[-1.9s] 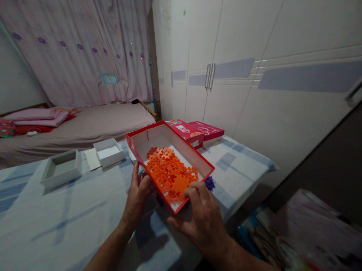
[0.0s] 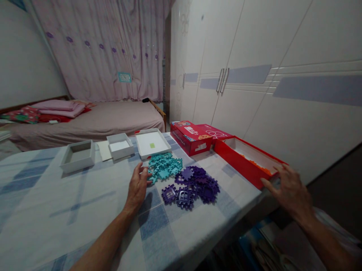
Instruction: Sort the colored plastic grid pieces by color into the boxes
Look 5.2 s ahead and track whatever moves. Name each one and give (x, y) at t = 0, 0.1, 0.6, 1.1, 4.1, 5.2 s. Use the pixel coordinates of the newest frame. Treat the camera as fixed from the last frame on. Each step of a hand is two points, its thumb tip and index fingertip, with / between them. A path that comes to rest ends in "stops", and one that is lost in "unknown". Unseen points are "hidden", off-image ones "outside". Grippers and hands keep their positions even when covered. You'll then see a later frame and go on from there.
red cardboard box: (249, 160) (240, 167) stops
white lid with red and teal print: (153, 144) (153, 144) (153, 144) (149, 142) (252, 156) (249, 155)
left hand: (147, 166)/(144, 161) (147, 167)/(145, 161) (143, 168)/(143, 165) (143, 167)/(143, 165) (145, 168)/(151, 168) (127, 167)/(134, 164)
right hand: (263, 178)/(270, 165) (255, 175)/(260, 162) (175, 159)/(171, 152) (155, 150)/(154, 153) (262, 154)/(264, 147) (131, 149)/(130, 148)

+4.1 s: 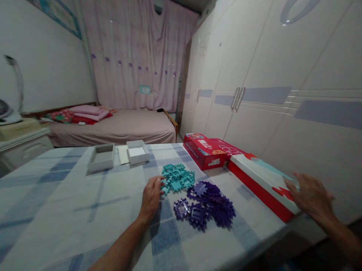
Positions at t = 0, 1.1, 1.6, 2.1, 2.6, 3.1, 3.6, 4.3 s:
small white box: (137, 152) (138, 153) (155, 187) (152, 202) (150, 216) (152, 215) stops
bunch of purple grid pieces: (219, 205) (219, 205) (219, 205) (219, 205) (215, 202) (212, 201) (214, 194) (157, 203)
left hand: (161, 177)/(164, 178) (143, 174)/(149, 172) (143, 174)/(151, 175) (141, 185)/(142, 182) (143, 189)/(143, 191) (143, 186)/(146, 187) (143, 185)/(146, 188) (141, 183)/(144, 192)
right hand: (283, 178)/(284, 171) (148, 157)/(146, 156) (173, 212)/(168, 211) (162, 231)/(158, 232) (212, 207)/(221, 188) (209, 206)/(213, 190) (214, 196)/(219, 185) (156, 219)/(153, 191)

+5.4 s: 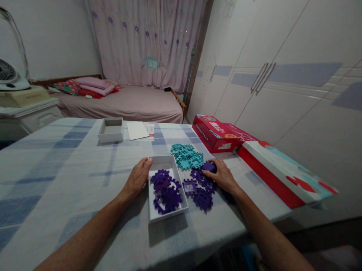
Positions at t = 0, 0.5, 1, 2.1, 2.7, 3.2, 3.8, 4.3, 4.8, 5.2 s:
bunch of purple grid pieces: (209, 169) (222, 163) (163, 186) (163, 186) (163, 186) hidden hidden hidden hidden hidden
small bunch of purple grid pieces: (191, 186) (191, 186) hidden (193, 182) (203, 178) (176, 176) (167, 186) (167, 186) hidden hidden
bunch of purple grid pieces: hidden hidden hidden hidden (190, 180) (190, 179) (190, 178) (212, 186) (207, 201) (216, 198)
right hand: (204, 170)/(208, 162) (217, 159)/(222, 149) (183, 174)/(184, 152) (187, 190)/(192, 172) (198, 177)/(201, 166) (164, 179)/(171, 155) (186, 182)/(191, 172) (209, 183)/(207, 183) (209, 200)/(209, 196) (216, 193)/(215, 185)

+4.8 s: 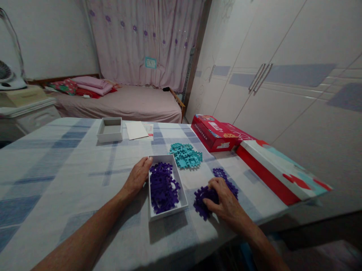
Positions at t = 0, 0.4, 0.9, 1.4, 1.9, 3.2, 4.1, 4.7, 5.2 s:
bunch of purple grid pieces: (206, 199) (215, 196) (173, 172) (164, 182) (164, 186) (164, 186) hidden hidden hidden
purple plastic grid piece: (219, 173) (219, 173) (219, 173) (219, 173) (219, 173) (216, 172) (159, 173) (160, 191) (159, 194)
right hand: (208, 198)/(208, 194) (215, 191)/(214, 183) (178, 169)/(179, 162) (173, 181)/(167, 171) (174, 181)/(172, 173) (212, 173)/(215, 166) (155, 178)/(154, 168) (154, 203)/(155, 181) (172, 189)/(167, 178)

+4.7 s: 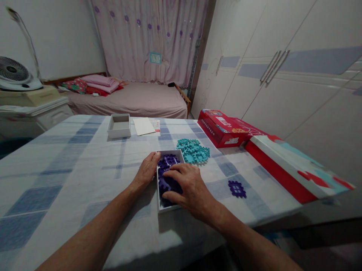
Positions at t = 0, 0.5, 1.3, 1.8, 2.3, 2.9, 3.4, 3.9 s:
small white box: (174, 181) (174, 181) (174, 181) (173, 180) (174, 181) (171, 181) (175, 173) (190, 169)
purple plastic grid piece: (237, 189) (237, 189) (234, 189) (215, 171) (169, 161) (168, 164) hidden hidden
right hand: (163, 196)/(164, 175) (181, 184)/(175, 172) (231, 187)/(231, 179) (215, 163)/(215, 163) (176, 158)/(174, 156) (182, 179)/(180, 166) (183, 199)/(194, 167) (190, 197)/(210, 162)

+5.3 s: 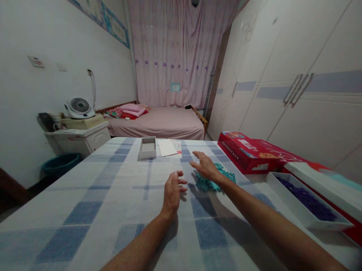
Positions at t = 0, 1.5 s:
flat white card: (167, 148) (301, 191)
right hand: (191, 162)/(192, 153) (332, 198)/(322, 192)

